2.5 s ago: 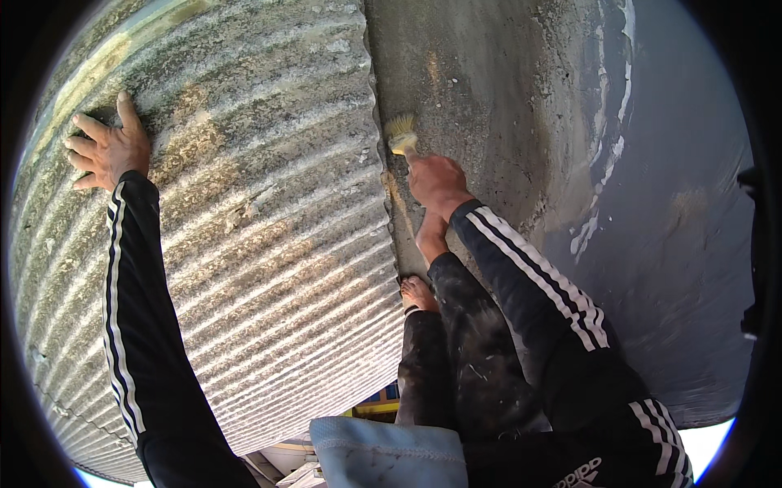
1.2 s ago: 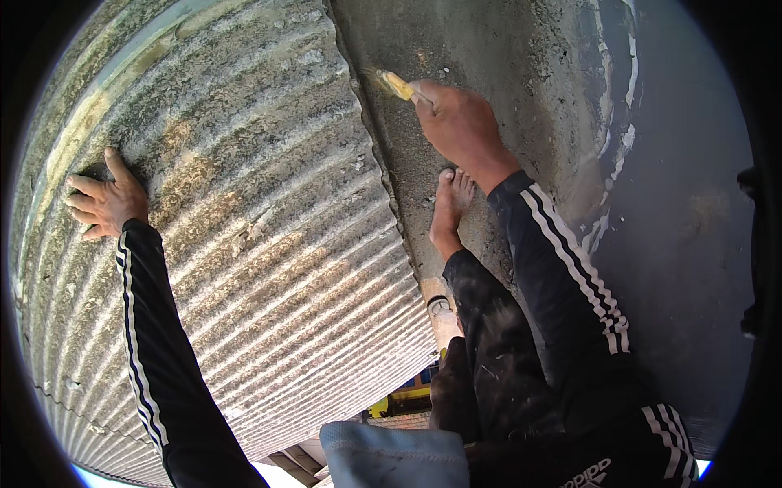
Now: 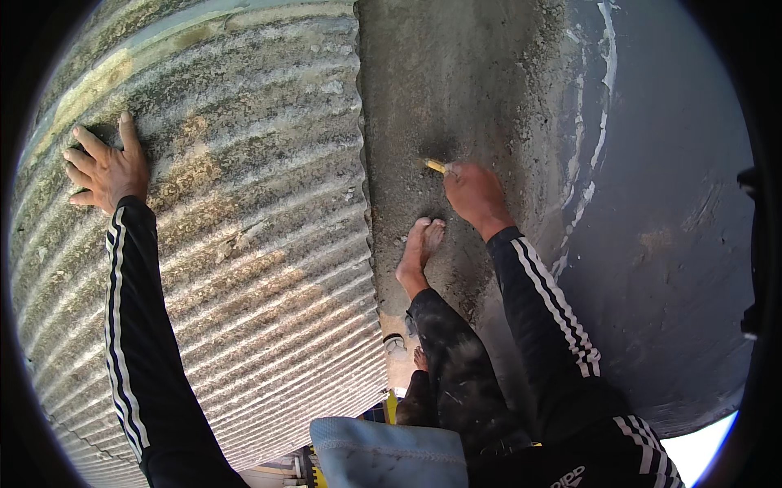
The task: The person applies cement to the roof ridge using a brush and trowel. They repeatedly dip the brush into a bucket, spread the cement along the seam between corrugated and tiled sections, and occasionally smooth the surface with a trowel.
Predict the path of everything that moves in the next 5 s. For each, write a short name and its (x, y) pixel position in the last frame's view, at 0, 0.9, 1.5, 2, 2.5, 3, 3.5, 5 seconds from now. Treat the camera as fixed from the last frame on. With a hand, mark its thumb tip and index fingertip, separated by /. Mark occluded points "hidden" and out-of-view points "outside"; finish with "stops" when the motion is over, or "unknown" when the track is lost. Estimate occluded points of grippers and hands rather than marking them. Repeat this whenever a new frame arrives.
yellow-handled paintbrush: (435, 165) (433, 35) (390, 78) (403, 177) (428, 137) (430, 145) (421, 155) (451, 151)
right hand: (453, 164)/(456, 156) (445, 45)/(452, 45) (408, 78)/(417, 79) (418, 162)/(422, 156) (433, 167)/(436, 156) (455, 166)/(454, 165) (439, 173)/(440, 166) (452, 178)/(454, 170)

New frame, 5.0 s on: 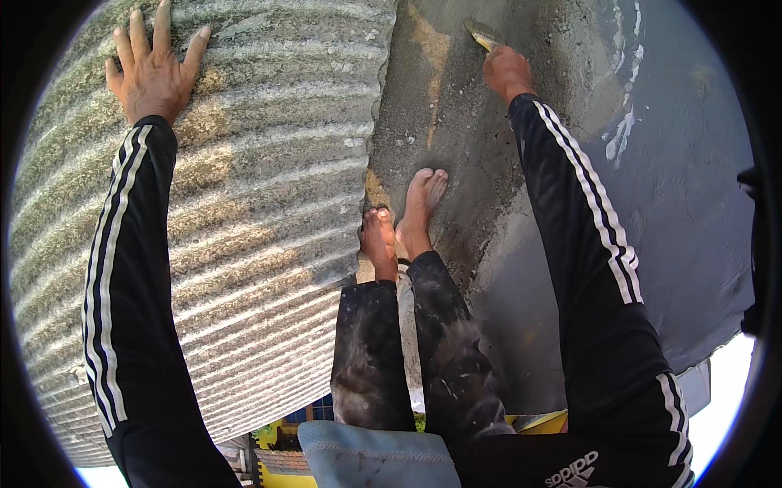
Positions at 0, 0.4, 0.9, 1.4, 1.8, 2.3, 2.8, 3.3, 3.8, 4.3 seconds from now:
yellow-handled paintbrush: (485, 39) (483, 69) (455, 139) (450, 151) (468, 183) (339, 167) (250, 213) hidden (707, 423) (588, 424)
right hand: (483, 64)/(483, 64) (490, 95)/(490, 98) (477, 125)/(477, 126) (453, 181)/(452, 179) (477, 231)/(457, 239) (466, 415)/(470, 390) (541, 415)/(553, 402) (532, 394)/(550, 377) (552, 377)/(561, 362) (553, 373)/(564, 359)

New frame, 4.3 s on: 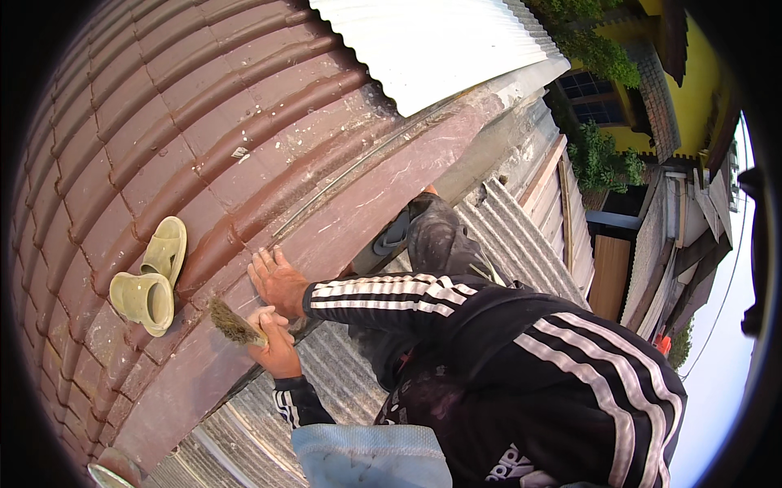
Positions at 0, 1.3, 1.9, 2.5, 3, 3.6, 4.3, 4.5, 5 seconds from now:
yellow-handled paintbrush: (248, 332) (265, 248) (438, 194) (366, 371) (351, 392) (365, 405) stops
brown stick hand broom: hidden (529, 190) (517, 122) (351, 343) (285, 351) (252, 348) (270, 334) (244, 353) (279, 337)
left hand: (262, 315)/(269, 311) (285, 238)/(268, 259) (450, 170)/(456, 163) (357, 356)/(346, 343) (337, 385)/(336, 377) (368, 403)/(362, 409) stops
right hand: (267, 309)/(251, 265) (545, 188)/(546, 191) (566, 182)/(549, 171) (396, 296)/(363, 301) (297, 350)/(295, 342) (253, 351)/(247, 345) (283, 336)/(276, 329) (252, 351)/(234, 347) (288, 329)/(281, 332)

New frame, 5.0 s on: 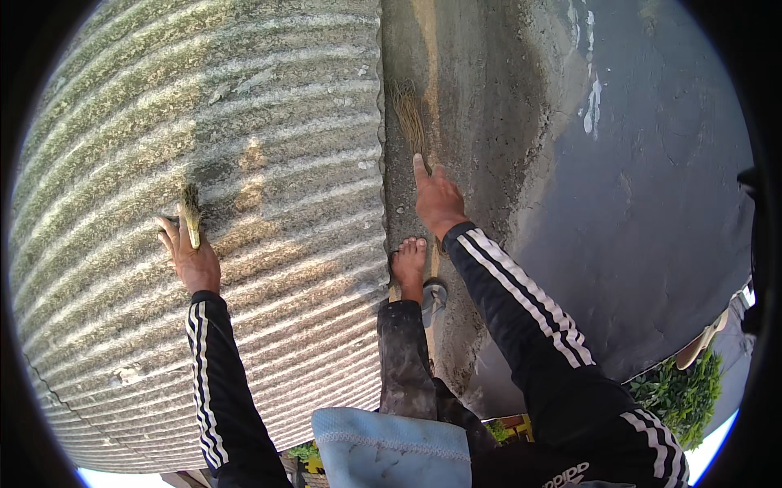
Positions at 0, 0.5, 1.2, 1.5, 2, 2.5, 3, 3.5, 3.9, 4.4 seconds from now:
yellow-handled paintbrush: (192, 220) (194, 215) (195, 210) (200, 209) (198, 208) (196, 206) (191, 208) (202, 280) (210, 285) (209, 280)
brown stick hand broom: (419, 152) (447, 139) (466, 130) (467, 246) (463, 281) (462, 262) (467, 208) (476, 112) (455, 297) (455, 236)
left hand: (195, 231)/(183, 207) (196, 228)/(182, 202) (196, 226)/(181, 201) (197, 226)/(184, 199) (196, 223)/(183, 198) (194, 222)/(182, 198) (193, 221)/(181, 200) (204, 292)/(180, 276) (209, 303)/(188, 279) (211, 305)/(187, 276)
right hand: (428, 189)/(423, 160) (449, 169)/(454, 131) (467, 164)/(468, 132) (468, 272)/(474, 235) (465, 302)/(471, 270) (454, 281)/(470, 257) (461, 243)/(472, 213) (463, 123)/(485, 97) (450, 310)/(464, 279) (450, 254)/(457, 223)

